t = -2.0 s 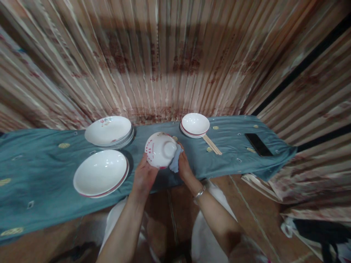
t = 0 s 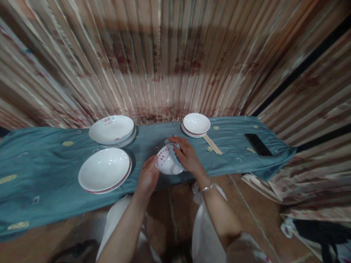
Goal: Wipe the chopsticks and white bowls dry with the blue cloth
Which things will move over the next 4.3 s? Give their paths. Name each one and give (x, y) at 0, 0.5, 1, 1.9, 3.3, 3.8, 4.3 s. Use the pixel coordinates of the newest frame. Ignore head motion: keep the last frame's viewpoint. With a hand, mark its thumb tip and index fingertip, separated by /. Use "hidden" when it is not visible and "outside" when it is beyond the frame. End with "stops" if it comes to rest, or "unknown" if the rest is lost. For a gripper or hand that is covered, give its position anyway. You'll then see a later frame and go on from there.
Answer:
white bowl with red pattern: (169, 159) (164, 150) (154, 147) (156, 149) (152, 149) (155, 149) hidden
blue cloth: (173, 151) (180, 155) (166, 178) (170, 143) (165, 144) (158, 139) (165, 156)
left hand: (159, 155)/(162, 155) (154, 152)/(154, 143) (139, 148)/(146, 140) (148, 150)/(155, 143) (143, 149)/(149, 141) (147, 151)/(151, 147) unknown
right hand: (174, 146)/(167, 140) (182, 145)/(175, 141) (161, 163)/(161, 161) (165, 163)/(165, 148) (164, 159)/(161, 150) (162, 158)/(156, 148) (167, 150)/(163, 149)

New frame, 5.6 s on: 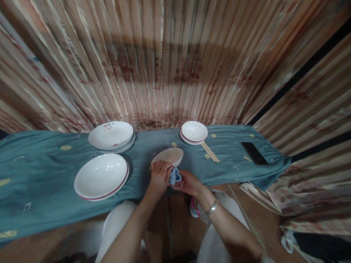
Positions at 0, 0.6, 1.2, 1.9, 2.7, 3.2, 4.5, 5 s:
white bowl with red pattern: (168, 159) (169, 163) (181, 151) (197, 128) (195, 129) stops
blue cloth: (175, 176) (179, 182) (185, 175) (194, 148) (193, 145) (193, 146) (153, 172) (131, 175)
left hand: (173, 167)/(174, 170) (175, 172)/(176, 174) (179, 169)/(176, 155) (188, 137)/(181, 130) (187, 136)/(183, 131) (188, 135)/(183, 130) (137, 158)/(128, 148) unknown
right hand: (173, 169)/(171, 174) (179, 164)/(178, 176) (190, 160)/(189, 166) (201, 139)/(196, 145) (199, 136)/(199, 143) (199, 136)/(196, 142) (151, 159)/(157, 168) (121, 170)/(131, 169)

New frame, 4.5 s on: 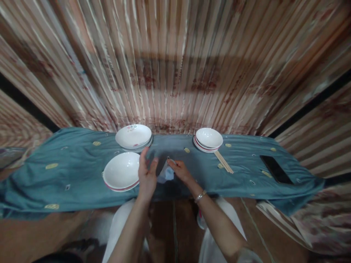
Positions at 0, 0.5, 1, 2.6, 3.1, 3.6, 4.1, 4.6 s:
white bowl with red pattern: (122, 170) (124, 170) (124, 169) (178, 163) (184, 167) (187, 170) (181, 169) (182, 168)
blue cloth: (167, 172) (147, 173) (148, 172) (182, 162) (178, 171) (182, 157) (187, 167) (174, 179)
right hand: (167, 160)/(170, 169) (139, 167)/(147, 168) (143, 166)/(146, 166) (188, 167)/(185, 158) (179, 179)/(171, 172) (180, 170)/(176, 157) (185, 172)/(183, 170) (175, 176)/(168, 172)

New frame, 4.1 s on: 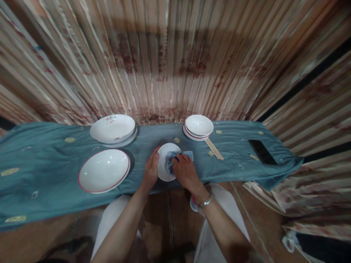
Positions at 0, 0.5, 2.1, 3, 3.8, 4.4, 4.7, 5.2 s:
blue cloth: (177, 159) (162, 173) (167, 167) (165, 166) (163, 170) (167, 149) (172, 151) (166, 169)
right hand: (174, 164)/(172, 162) (163, 170)/(156, 166) (166, 176)/(162, 178) (166, 170)/(159, 170) (165, 170)/(157, 168) (168, 148)/(165, 147) (174, 149)/(172, 149) (167, 171)/(164, 171)

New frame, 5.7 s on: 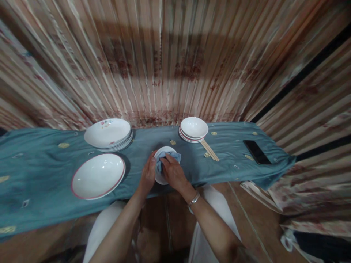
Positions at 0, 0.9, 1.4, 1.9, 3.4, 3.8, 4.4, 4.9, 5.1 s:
white bowl with red pattern: (166, 164) (167, 165) (166, 164) (167, 166) (157, 160) (156, 158) (161, 160) (157, 162) (159, 162)
blue cloth: (167, 159) (159, 165) (155, 168) (161, 180) (160, 167) (154, 178) (173, 168) (167, 157) (159, 162)
left hand: (154, 158)/(159, 152) (153, 157)/(157, 152) (147, 157)/(158, 154) (153, 156)/(159, 153) (145, 156)/(148, 149) (144, 156)/(144, 147) (148, 162)/(150, 156) (151, 166)/(152, 164) (151, 166)/(153, 163)
right hand: (164, 166)/(159, 159) (160, 167)/(157, 155) (158, 167)/(152, 158) (164, 187)/(157, 189) (162, 163)/(163, 166) (153, 173)/(155, 175) (174, 161)/(174, 167) (174, 162)/(172, 149) (164, 168)/(163, 153)

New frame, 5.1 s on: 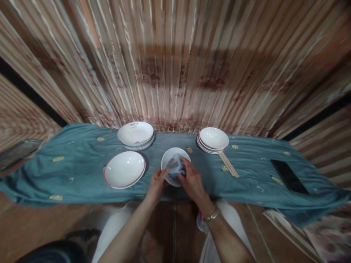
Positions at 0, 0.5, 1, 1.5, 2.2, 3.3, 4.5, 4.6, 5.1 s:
white bowl with red pattern: (176, 166) (179, 168) (174, 164) (179, 165) (176, 164) (184, 174) (169, 158) (170, 158) (176, 165)
blue cloth: (176, 166) (171, 164) (179, 164) (175, 161) (175, 171) (182, 158) (169, 177) (170, 176) (187, 168)
left hand: (169, 168)/(170, 165) (170, 167)/(170, 161) (169, 166)/(167, 157) (170, 165)/(170, 159) (169, 165)/(168, 157) (178, 169)/(179, 161) (164, 164)/(156, 151) (166, 165)/(156, 152) (165, 171)/(165, 160)
right hand: (180, 172)/(181, 157) (172, 174)/(167, 165) (175, 171)/(171, 171) (174, 171)/(168, 163) (175, 175)/(171, 174) (184, 160)/(180, 151) (170, 171)/(171, 173) (172, 170)/(173, 172) (188, 163)/(185, 165)

